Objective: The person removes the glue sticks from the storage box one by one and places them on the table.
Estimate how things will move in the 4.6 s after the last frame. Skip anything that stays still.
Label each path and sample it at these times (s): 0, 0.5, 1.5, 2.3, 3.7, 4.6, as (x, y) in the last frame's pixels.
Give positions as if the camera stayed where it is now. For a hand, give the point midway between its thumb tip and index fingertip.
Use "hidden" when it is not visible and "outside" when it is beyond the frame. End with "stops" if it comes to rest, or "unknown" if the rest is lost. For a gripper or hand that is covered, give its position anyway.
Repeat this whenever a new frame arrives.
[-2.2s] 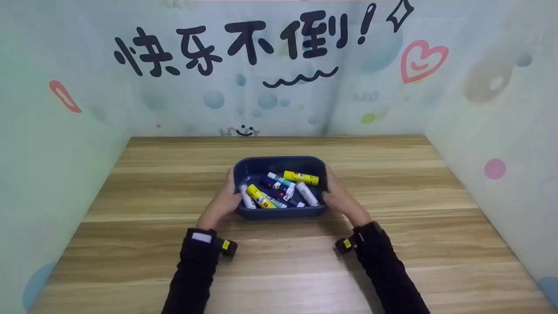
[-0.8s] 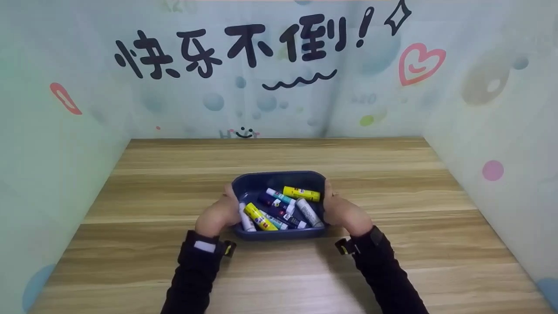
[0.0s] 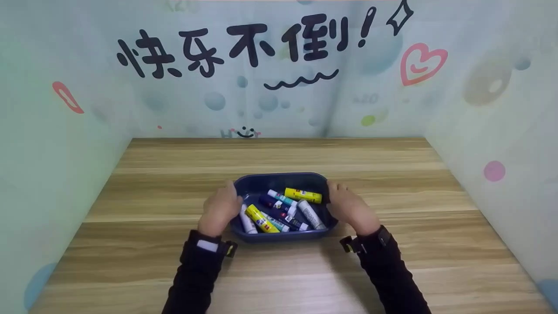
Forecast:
yellow glue stick: (303, 195) (303, 195) (303, 195) (301, 199) (312, 192) (355, 201)
right hand: (328, 186) (311, 179) (296, 196) (290, 200) (303, 181) (343, 183)

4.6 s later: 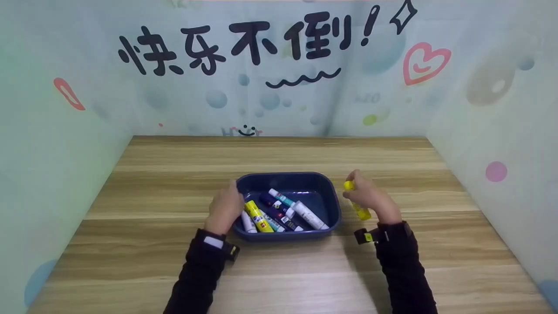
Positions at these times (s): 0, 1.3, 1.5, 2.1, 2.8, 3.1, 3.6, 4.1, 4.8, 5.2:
yellow glue stick: (357, 201) (363, 211) stops
white glue stick: (310, 216) (310, 216) (310, 216) (310, 216) (310, 216) (306, 210) (303, 207) (304, 206) (319, 201) (334, 193)
right hand: (344, 182) (353, 187) (352, 178) (312, 182) (299, 202) (296, 204) (296, 203) (297, 202) (306, 190) (320, 179)

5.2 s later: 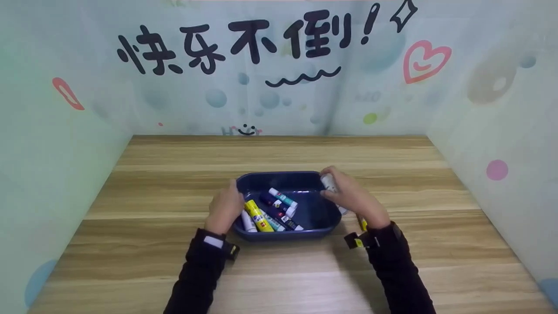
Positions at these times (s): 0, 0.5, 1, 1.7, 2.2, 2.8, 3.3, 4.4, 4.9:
white glue stick: (334, 193) (359, 192) (363, 198) (369, 202) stops
right hand: (320, 178) (343, 177) (348, 183) (351, 187) (353, 187) (353, 188) (354, 183) (300, 186) (284, 207)

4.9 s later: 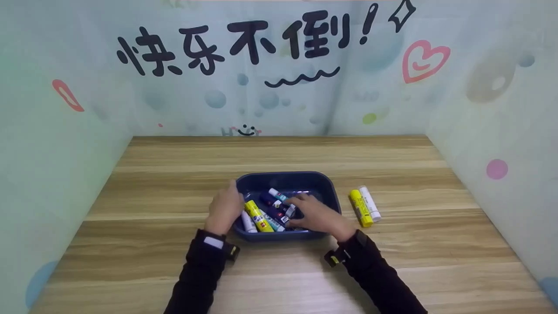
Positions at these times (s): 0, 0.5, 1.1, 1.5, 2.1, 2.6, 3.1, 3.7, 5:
teal and white glue stick: (282, 197) (285, 199) (292, 206) (297, 210) (301, 208) (317, 198) (335, 193) (362, 194) (367, 203)
right hand: (284, 207) (282, 206) (283, 204) (286, 204) (293, 202) (307, 188) (323, 183) (351, 183) (357, 189)

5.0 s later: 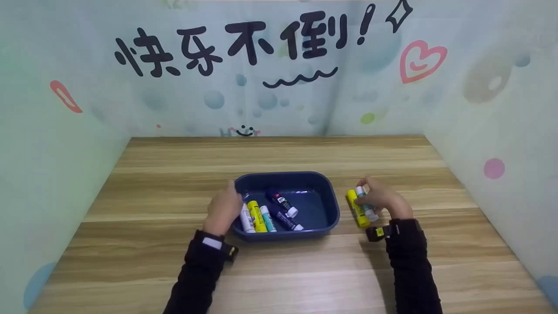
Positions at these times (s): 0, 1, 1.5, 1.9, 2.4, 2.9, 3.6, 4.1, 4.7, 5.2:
right hand: (355, 189) (354, 189) (358, 189) (354, 180) (334, 175) (311, 188) (287, 209) (288, 204) stops

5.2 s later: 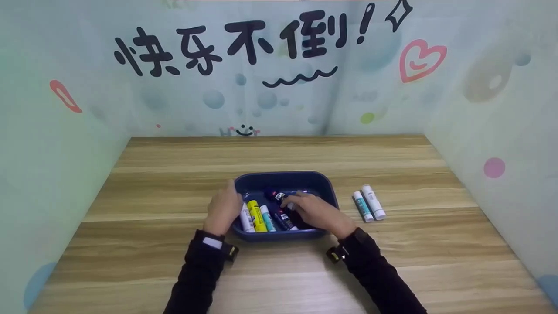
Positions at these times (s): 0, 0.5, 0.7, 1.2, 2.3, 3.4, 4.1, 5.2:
dark navy glue stick: (281, 198) (289, 197) (295, 196) (312, 185) (371, 187) (351, 209) (351, 209) hidden
right hand: (286, 201) (291, 193) (292, 189) (313, 179) (373, 181) (362, 196) (362, 185) (323, 178)

